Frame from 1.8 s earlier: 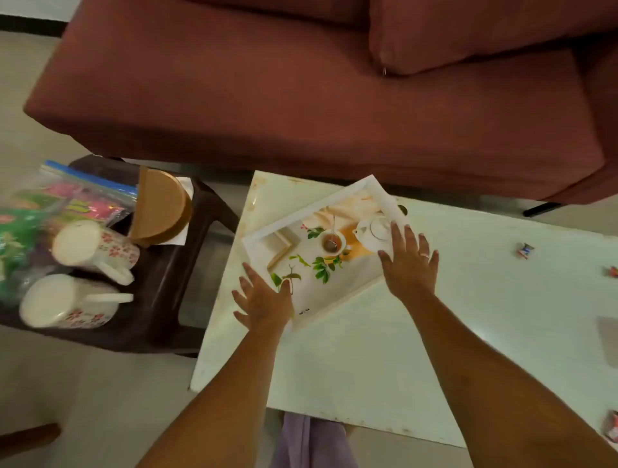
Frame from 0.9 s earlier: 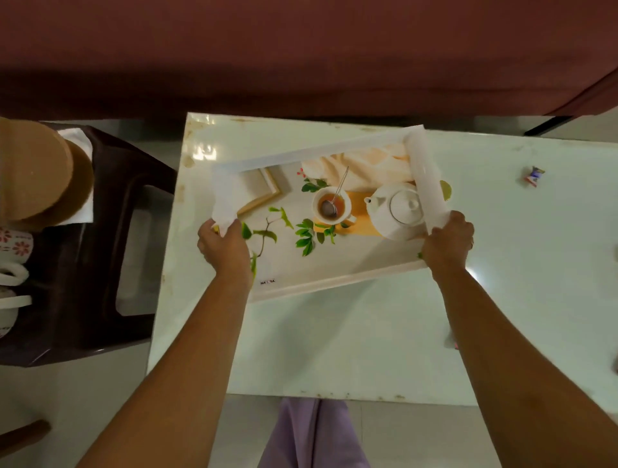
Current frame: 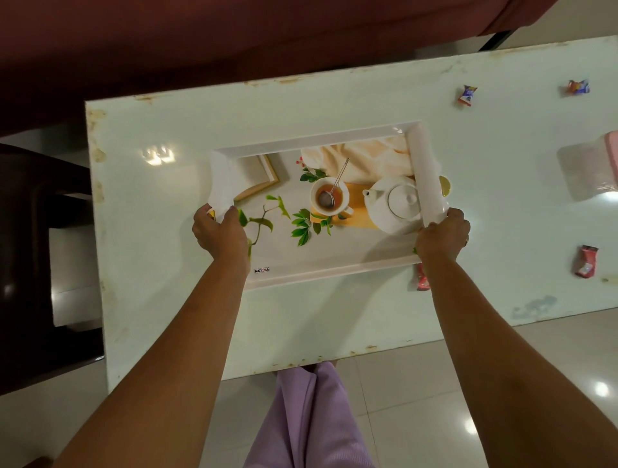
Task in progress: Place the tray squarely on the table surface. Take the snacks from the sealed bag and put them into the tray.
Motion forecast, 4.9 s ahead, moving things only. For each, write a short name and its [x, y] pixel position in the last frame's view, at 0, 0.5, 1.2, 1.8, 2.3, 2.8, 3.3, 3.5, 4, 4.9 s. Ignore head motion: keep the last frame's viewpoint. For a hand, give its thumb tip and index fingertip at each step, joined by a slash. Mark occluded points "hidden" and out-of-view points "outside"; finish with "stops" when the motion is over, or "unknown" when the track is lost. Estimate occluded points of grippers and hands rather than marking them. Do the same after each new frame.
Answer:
white printed serving tray: [326, 206] [362, 192] [289, 199] stops
clear zip bag with blue seal: outside outside outside outside outside outside outside outside outside [77, 223]
left hand: [232, 208]/[211, 205] [266, 190]/[243, 187] [186, 202]/[167, 204] [188, 203]/[149, 194] outside outside outside outside outside outside/[24, 219]
right hand: [436, 228]/[450, 214] [469, 222]/[485, 207] [397, 221]/[411, 205] [359, 203]/[397, 169] outside outside outside outside unknown

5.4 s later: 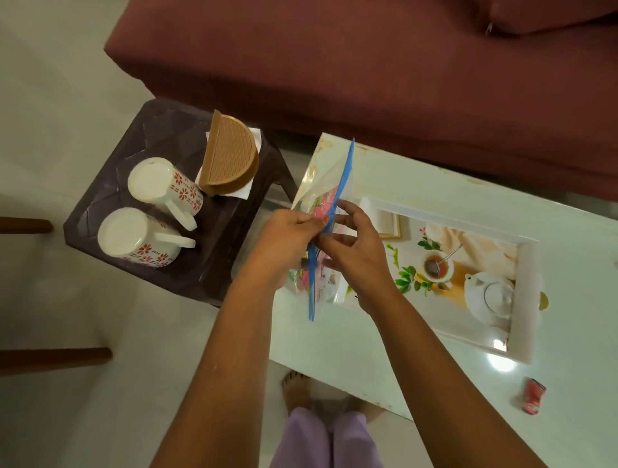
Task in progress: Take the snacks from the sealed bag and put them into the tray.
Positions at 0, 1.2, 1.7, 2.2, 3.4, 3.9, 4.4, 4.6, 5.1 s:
clear zip bag with blue seal: [321, 236] [318, 258] [326, 268] [328, 268] [339, 271] [337, 277] [343, 266] [343, 258] [345, 254]
pink snack packet: hidden [304, 280] [314, 280] [319, 281] [328, 288] [330, 296] [337, 300] [336, 303] [345, 290]
left hand: [326, 213]/[327, 220] [325, 162]/[321, 177] [335, 177]/[336, 192] [339, 176]/[337, 189] [340, 184]/[328, 191] [348, 221]/[344, 229] [351, 224]/[334, 224] [334, 238]/[321, 240] [326, 260]/[310, 262]
right hand: [313, 227]/[336, 199] [332, 228]/[327, 230] [352, 171]/[347, 172] [357, 174]/[351, 176] [367, 188]/[379, 187] [354, 223]/[359, 230] [346, 239]/[358, 241] [376, 253]/[375, 249] [385, 287]/[392, 267]

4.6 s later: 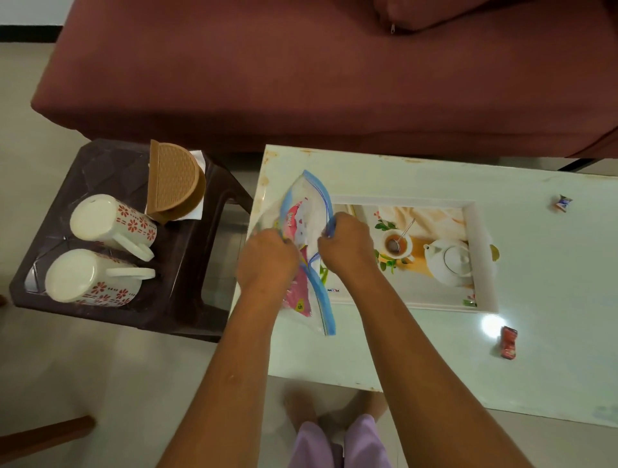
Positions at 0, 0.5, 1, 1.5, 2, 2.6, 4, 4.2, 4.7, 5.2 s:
clear zip bag with blue seal: [304, 253] [305, 250] [292, 245] [305, 244] [295, 242] [325, 245] [325, 245] [325, 245] [315, 243] [317, 240]
pink snack packet: [297, 291] [302, 277] [298, 276] [306, 294] [375, 194] [472, 221] [470, 217] stops
pink snack packet: hidden hidden hidden hidden hidden [300, 282] [300, 282] [300, 282] [320, 254] [352, 209]
green soya sticks packet: hidden [258, 242] [259, 247] [260, 252] [261, 258] [269, 261] stops
left hand: [286, 233]/[277, 239] [284, 256]/[271, 263] [270, 247]/[260, 258] [290, 241]/[270, 255] [344, 217]/[332, 210] [466, 238]/[470, 236] [451, 205]/[447, 188] [333, 185]/[338, 176] [294, 234]/[293, 218] [330, 193]/[319, 163]
right hand: [329, 238]/[328, 235] [346, 269]/[350, 250] [320, 221]/[329, 200] [294, 251]/[297, 268] [407, 196]/[404, 220] [508, 237]/[494, 233] [454, 214]/[466, 194] [390, 216]/[370, 203] [295, 277]/[291, 271] [356, 206]/[349, 177]

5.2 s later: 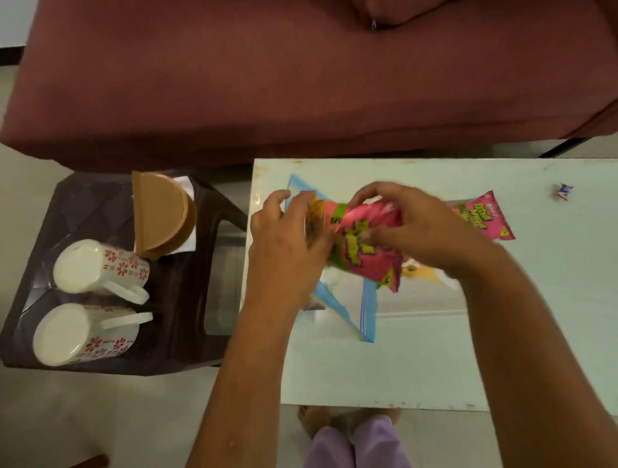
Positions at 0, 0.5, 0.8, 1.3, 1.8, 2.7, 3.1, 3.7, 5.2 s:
clear zip bag with blue seal: [323, 270] [324, 259] [324, 259] [324, 259] [324, 259] [324, 259] [313, 252] [311, 279] [330, 260]
pink snack packet: [359, 241] [501, 239] [485, 279] [479, 278] [479, 286] [490, 292] stops
pink snack packet: [305, 275] [305, 275] [305, 275] [305, 275] [305, 275] [298, 262] [295, 257] [304, 236] [465, 252]
left hand: [333, 223]/[317, 190] [484, 241]/[466, 208] [470, 279]/[444, 252] [465, 280]/[446, 264] [466, 284]/[449, 269] [337, 203]/[345, 173] [275, 263]/[270, 229] [296, 244]/[281, 222] [450, 264]/[441, 245]
right hand: [363, 235]/[353, 207] [522, 228]/[533, 206] [507, 265]/[510, 263] [502, 264]/[506, 260] [507, 276]/[510, 275] [362, 230]/[347, 224] [281, 283]/[283, 265] [317, 266]/[297, 235] [465, 272]/[507, 253]

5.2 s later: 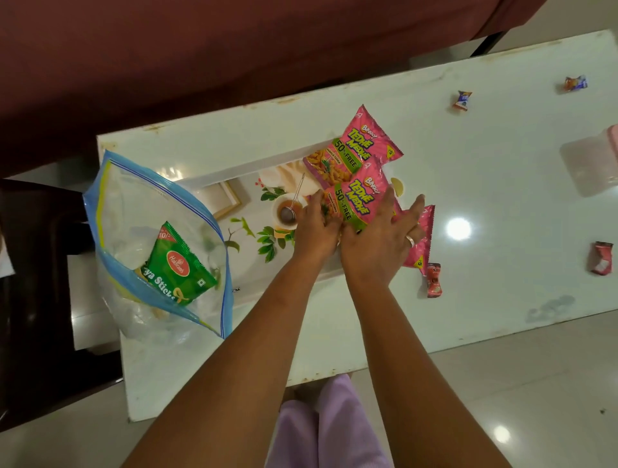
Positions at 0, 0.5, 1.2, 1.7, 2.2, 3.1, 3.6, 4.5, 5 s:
clear zip bag with blue seal: [162, 251] [162, 251] [162, 251] [162, 251] [162, 251] [197, 239] [205, 232] [157, 246] [157, 246]
pink snack packet: [410, 241] [387, 235] [384, 235] [383, 240] stops
pink snack packet: [355, 196] [358, 199] [358, 193] [362, 196] [339, 216] stops
green soya sticks packet: [174, 267] [174, 267] [174, 267] [174, 267] [174, 267] [141, 257] [115, 250] [306, 174] [298, 184]
left hand: [337, 215]/[329, 194] [342, 219]/[322, 191] [350, 213]/[320, 187] [356, 214]/[325, 185] [327, 212]/[309, 170] [117, 290]/[111, 281] [138, 271]/[152, 271] [286, 198]/[275, 164] [285, 213]/[265, 189]
right hand: [349, 222]/[391, 188] [359, 238]/[410, 193] [397, 247]/[385, 201] [378, 261]/[399, 204] [361, 225]/[402, 165] unknown

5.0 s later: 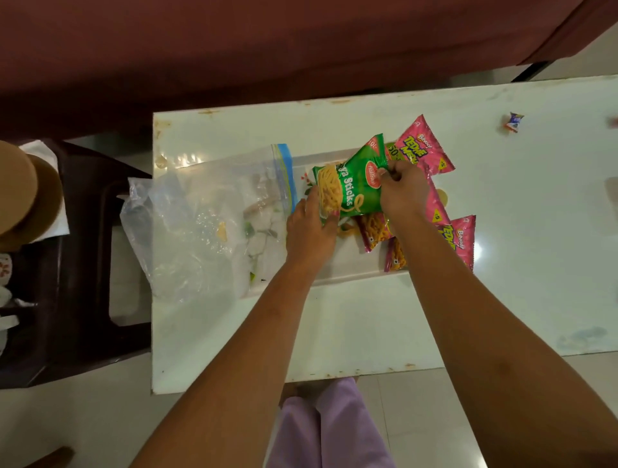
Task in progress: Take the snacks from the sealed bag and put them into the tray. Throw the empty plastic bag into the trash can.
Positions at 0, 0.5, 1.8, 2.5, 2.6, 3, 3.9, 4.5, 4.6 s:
clear zip bag with blue seal: [212, 222] [212, 222] [212, 222] [212, 222] [212, 222] [212, 222] [205, 231] [134, 232] [147, 230]
pink snack packet: [435, 246] [435, 246] [445, 236] [436, 207] [441, 212] stops
pink snack packet: [391, 220] [391, 220] [391, 220] [391, 220] [392, 249] [395, 239] [388, 242] stops
green soya sticks packet: [350, 183] [360, 168] [380, 171] [382, 178] [382, 178] [380, 176] [355, 187] stops
left hand: [334, 209]/[314, 185] [355, 202]/[328, 177] [369, 205]/[346, 149] [366, 211]/[349, 164] [365, 209]/[349, 164] [360, 203]/[348, 160] [181, 221]/[117, 212] [111, 230]/[208, 224] [188, 214]/[244, 225]
right hand: [382, 170]/[378, 180] [404, 149]/[403, 144] [438, 261]/[454, 228] [449, 221]/[471, 206] [435, 231]/[451, 231] [430, 233]/[427, 223] [249, 226]/[281, 191] [141, 230]/[175, 195] [182, 202]/[207, 203]

